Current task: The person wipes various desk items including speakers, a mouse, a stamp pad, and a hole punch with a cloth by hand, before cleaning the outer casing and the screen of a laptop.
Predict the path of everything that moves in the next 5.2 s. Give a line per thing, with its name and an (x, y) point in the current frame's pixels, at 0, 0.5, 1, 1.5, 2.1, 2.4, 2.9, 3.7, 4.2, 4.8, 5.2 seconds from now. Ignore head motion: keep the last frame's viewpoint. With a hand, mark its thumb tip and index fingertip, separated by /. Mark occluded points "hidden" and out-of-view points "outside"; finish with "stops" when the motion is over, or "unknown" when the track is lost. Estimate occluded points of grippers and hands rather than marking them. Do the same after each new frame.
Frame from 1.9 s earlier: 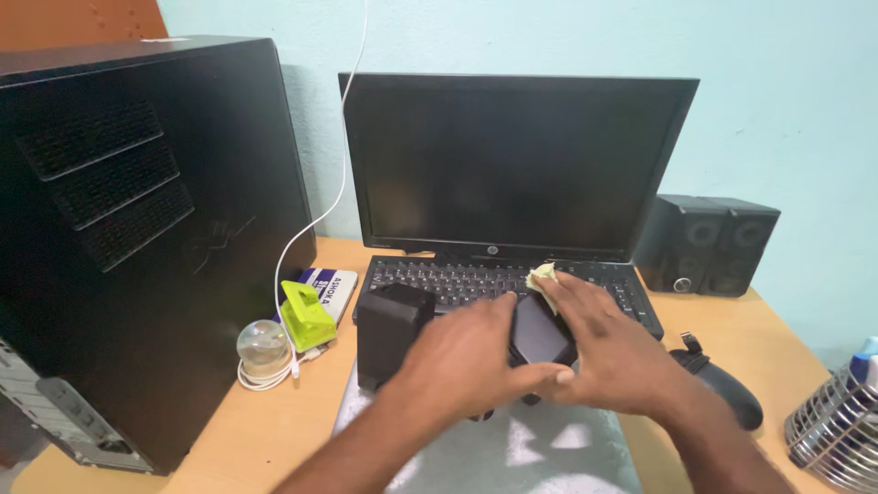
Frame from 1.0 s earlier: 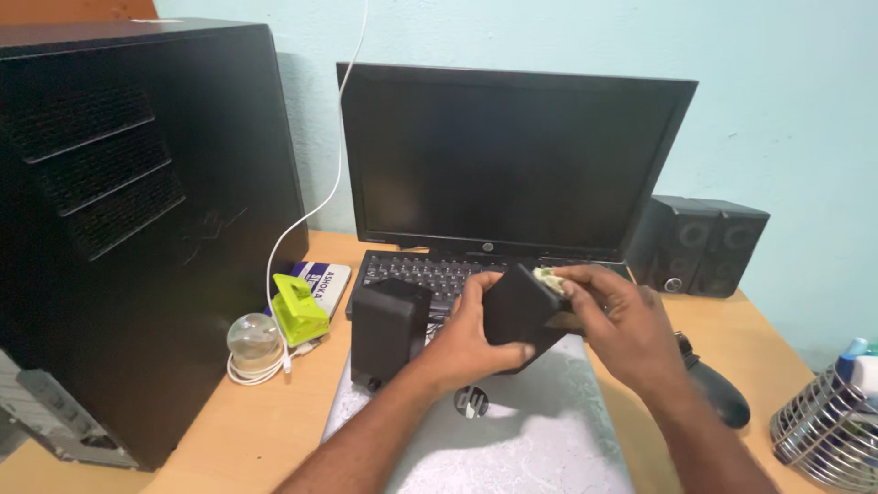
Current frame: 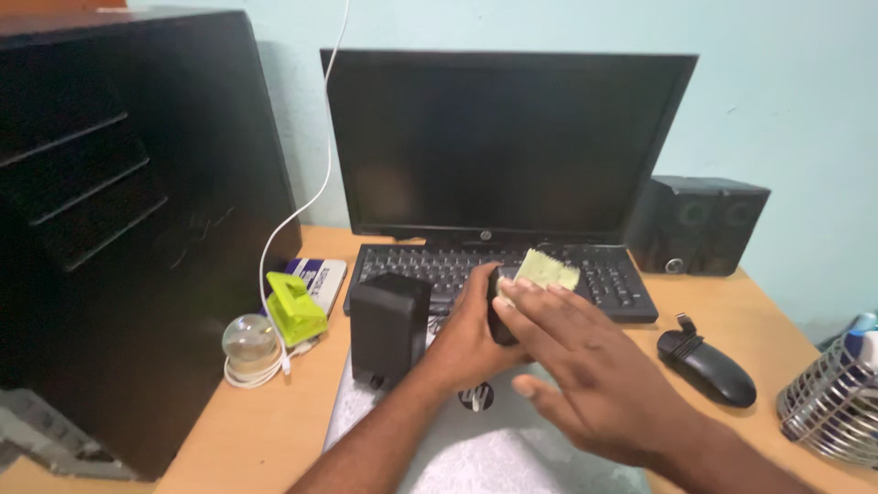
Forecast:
small black speaker: (502, 316) (502, 283) (514, 334) (498, 312) (487, 300) (506, 308) (592, 342) (554, 343) (540, 358) (574, 343) (542, 360)
pale yellow-green cloth: (543, 276) (521, 293) (518, 299) (524, 285) (523, 291) (532, 264) (586, 288) (547, 359) (556, 352) (616, 332) (570, 321)
left hand: (542, 351)/(498, 259) (547, 355)/(516, 263) (551, 361)/(511, 267) (546, 351)/(495, 263) (440, 258)/(482, 264) (450, 262)/(516, 271) (547, 311)/(534, 311) (559, 395)/(536, 303) (563, 389)/(530, 275) (570, 393)/(540, 289) (570, 366)/(541, 297)
right hand: (530, 363)/(517, 289) (533, 357)/(521, 295) (528, 364)/(526, 291) (525, 361)/(518, 294) (514, 371)/(536, 296) (518, 343)/(551, 271) (627, 302)/(606, 282) (574, 401)/(562, 345) (562, 393)/(555, 337) (630, 319)/(602, 309) (576, 305)/(552, 297)

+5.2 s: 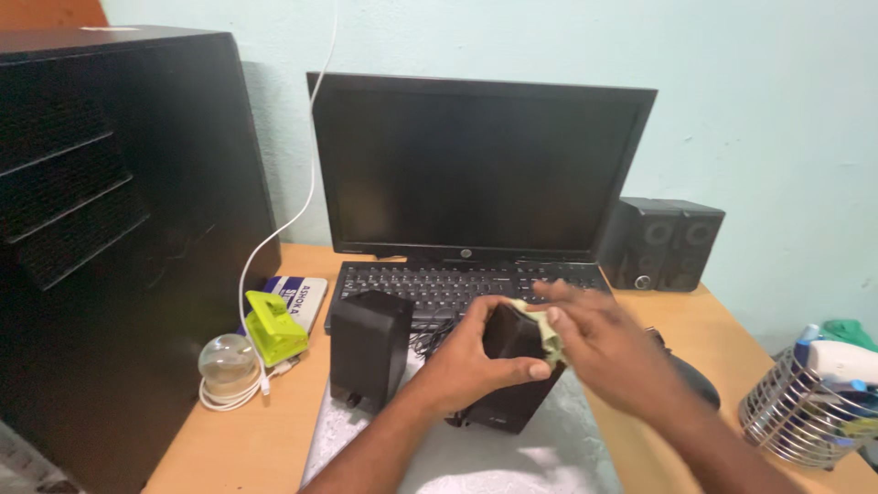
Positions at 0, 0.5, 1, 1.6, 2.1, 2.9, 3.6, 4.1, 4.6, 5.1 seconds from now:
small black speaker: (519, 368) (513, 376) (458, 338) (482, 337) (529, 378) (488, 384) (526, 390) (514, 389) (580, 375) outside
small black speaker: (369, 349) (369, 349) (369, 349) (369, 349) (369, 349) (378, 358) (444, 381) (439, 383) (484, 375) (838, 124)
pale yellow-green cloth: (543, 329) (526, 332) (493, 312) (532, 295) (564, 322) (528, 359) hidden hidden hidden hidden
left hand: (545, 372)/(516, 307) (528, 355)/(516, 312) (436, 277)/(500, 292) (441, 276)/(489, 273) (527, 338)/(519, 311) (390, 389)/(367, 328) (431, 392)/(421, 329) (406, 452)/(431, 343) (467, 439)/(493, 340) (826, 182)/(793, 99)
right hand: (548, 313)/(527, 307) (540, 338)/(512, 308) (480, 393)/(500, 299) (533, 315)/(520, 293) (568, 327)/(543, 311) (500, 378)/(508, 331) (511, 379)/(509, 360) (496, 415)/(495, 361) (529, 413)/(519, 359) (862, 179)/(839, 143)

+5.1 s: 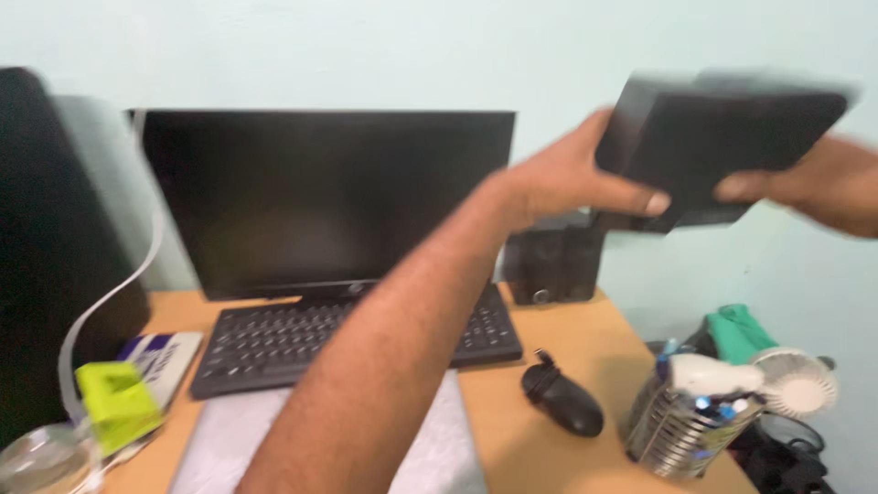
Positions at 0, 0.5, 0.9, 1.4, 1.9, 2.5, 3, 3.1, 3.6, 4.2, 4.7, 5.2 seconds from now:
small black speaker: (761, 144) (672, 292) (637, 321) (629, 308) (631, 304) (624, 300) stops
small black speaker: (665, 151) (612, 302) (586, 326) (583, 313) (591, 311) (587, 307) (578, 314) stops
pale yellow-green cloth: hidden hidden hidden hidden (656, 325) (685, 340) (756, 460) (747, 458) (703, 450) (655, 442) (488, 391) (293, 331)
black wired mouse: (562, 399) (562, 399) (562, 399) (562, 399) (562, 399) (562, 399) (578, 411) (578, 414) (572, 431) (569, 440) (438, 343) (308, 355)
metal wire pen holder with pens and mini fan: (686, 425) (686, 425) (686, 425) (686, 425) (686, 425) (686, 425) (686, 425) (687, 434) (658, 375) (634, 365) stops
left hand: (657, 212)/(635, 123) (618, 337)/(588, 278) (585, 365)/(565, 289) (585, 334)/(553, 270) (585, 346)/(580, 261) (587, 332)/(576, 244) (602, 457)/(554, 361) (605, 467)/(569, 370) (600, 493)/(585, 429) outside/(575, 453) (433, 391)/(409, 310) (251, 314)/(298, 311)
right hand: (709, 197)/(693, 160) (651, 324)/(643, 291) (623, 342)/(618, 313) (620, 333)/(617, 312) (623, 344)/(628, 306) (712, 365)/(699, 329) outside/(755, 419) (667, 473)/(728, 408) (641, 406)/(671, 356) (661, 455)/(660, 420) (461, 336)/(450, 313) (302, 376)/(290, 352)

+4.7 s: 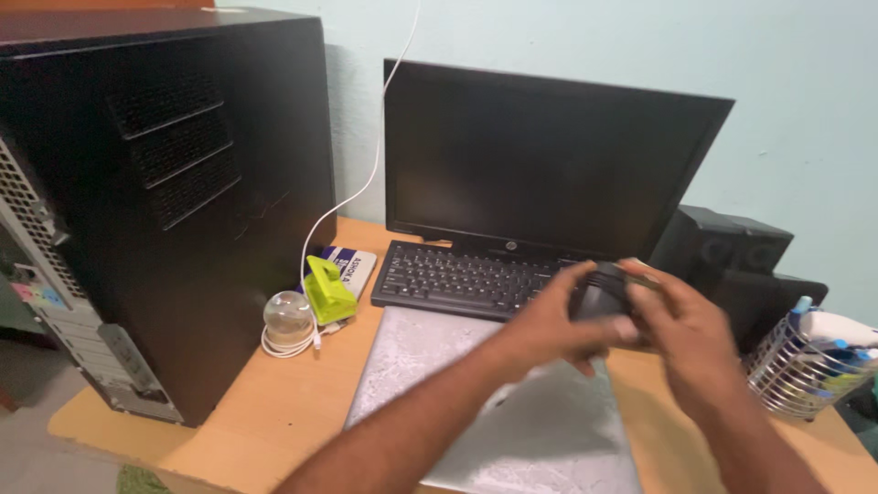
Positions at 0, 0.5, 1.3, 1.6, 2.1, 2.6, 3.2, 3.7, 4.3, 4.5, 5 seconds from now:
pale yellow-green cloth: (645, 351) (490, 257) (489, 305) (523, 288) (544, 289) (569, 265) (497, 256) (529, 311) (529, 314) (535, 324) (512, 317)
black wired mouse: (604, 299) (472, 284) (478, 286) (489, 296) (503, 315) (493, 290) (495, 294) (504, 321) (501, 317) (508, 326) (507, 286)
left hand: (622, 328)/(592, 262) (449, 239)/(481, 246) (455, 247)/(492, 260) (475, 246)/(504, 263) (495, 264)/(516, 283) (510, 291)/(505, 275) (514, 311)/(511, 272) (522, 343)/(524, 323) (521, 336)/(523, 319) (533, 349)/(538, 330) (493, 264)/(508, 251)
right hand: (641, 293)/(626, 274) (496, 294)/(480, 275) (493, 322)/(491, 306) (525, 301)/(524, 296) (531, 288)/(524, 272) (578, 264)/(571, 250) (530, 293)/(511, 268) (525, 326)/(524, 309) (528, 315)/(524, 306) (521, 297)/(529, 309) (518, 301)/(534, 279)

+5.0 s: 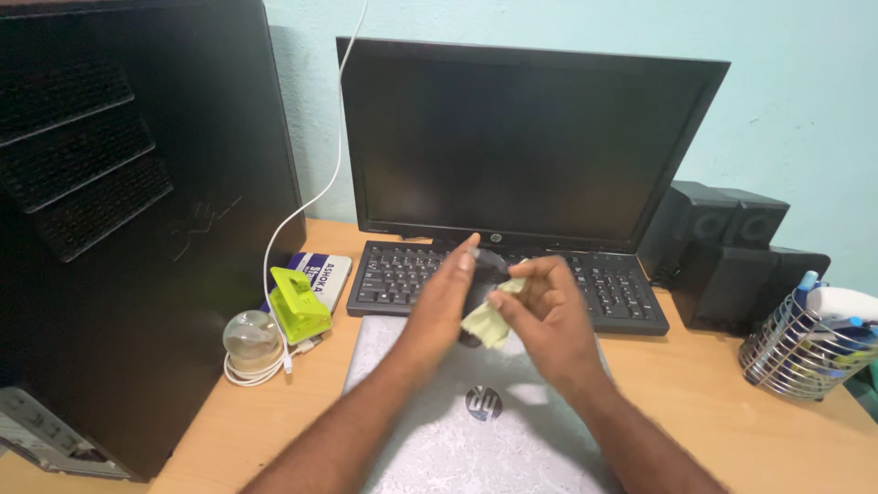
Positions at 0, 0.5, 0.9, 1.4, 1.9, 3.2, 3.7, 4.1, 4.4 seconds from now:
pale yellow-green cloth: (491, 316) (472, 341) (479, 330) (450, 321) (452, 335) (472, 295) (487, 256) (558, 233) (553, 234)
black wired mouse: (483, 281) (471, 275) (471, 278) (452, 294) (460, 292) (445, 289) (483, 287) (534, 263) (516, 249)
left hand: (466, 260)/(481, 242) (490, 270)/(481, 255) (477, 261)/(497, 268) (433, 242)/(470, 250) (450, 258)/(487, 263) (404, 240)/(447, 240) (446, 243)/(446, 253) (413, 228)/(421, 247) (449, 244)/(471, 247)
right hand: (496, 298)/(512, 272) (476, 325)/(483, 308) (491, 309)/(490, 301) (458, 342)/(461, 331) (469, 349)/(467, 346) (474, 311)/(469, 296) (503, 315)/(501, 264) (566, 274)/(555, 241) (538, 271)/(539, 246)

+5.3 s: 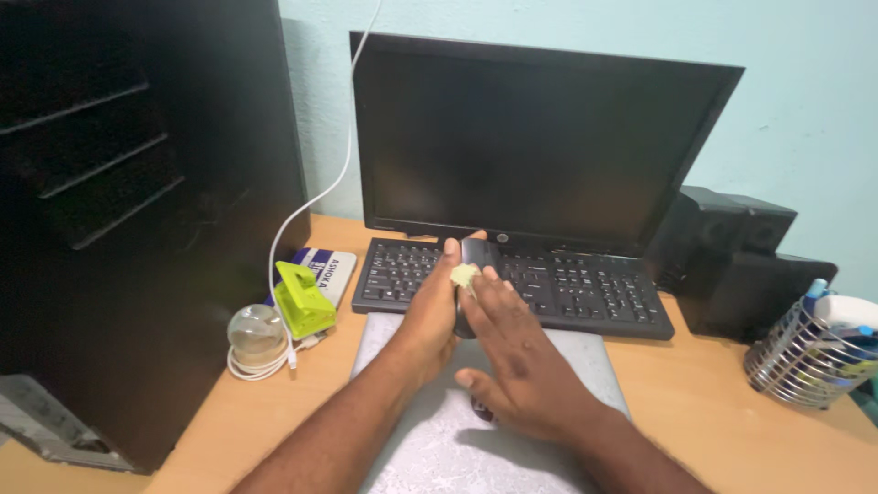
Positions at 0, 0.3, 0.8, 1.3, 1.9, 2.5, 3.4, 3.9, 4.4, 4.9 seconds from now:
pale yellow-green cloth: (465, 277) (461, 266) (501, 245) (543, 270) (707, 347) outside (806, 480) (508, 451) (403, 423) (436, 420)
black wired mouse: (476, 266) (476, 274) (495, 306) (475, 288) (658, 363) outside hidden hidden hidden hidden
left hand: (453, 248)/(489, 240) (440, 246)/(487, 257) (496, 272)/(522, 281) (461, 246)/(493, 266) (655, 309)/(644, 325) outside/(824, 449) outside/(792, 472) (486, 440)/(467, 459) (382, 409)/(377, 371) (324, 349)/(334, 332)
right hand: (462, 374)/(469, 293) (466, 355)/(469, 278) (526, 296)/(515, 256) (564, 278)/(545, 258) (702, 376)/(695, 355) outside (853, 487)/(840, 459) (538, 434)/(529, 430) (430, 459)/(428, 420) (467, 397)/(466, 377)

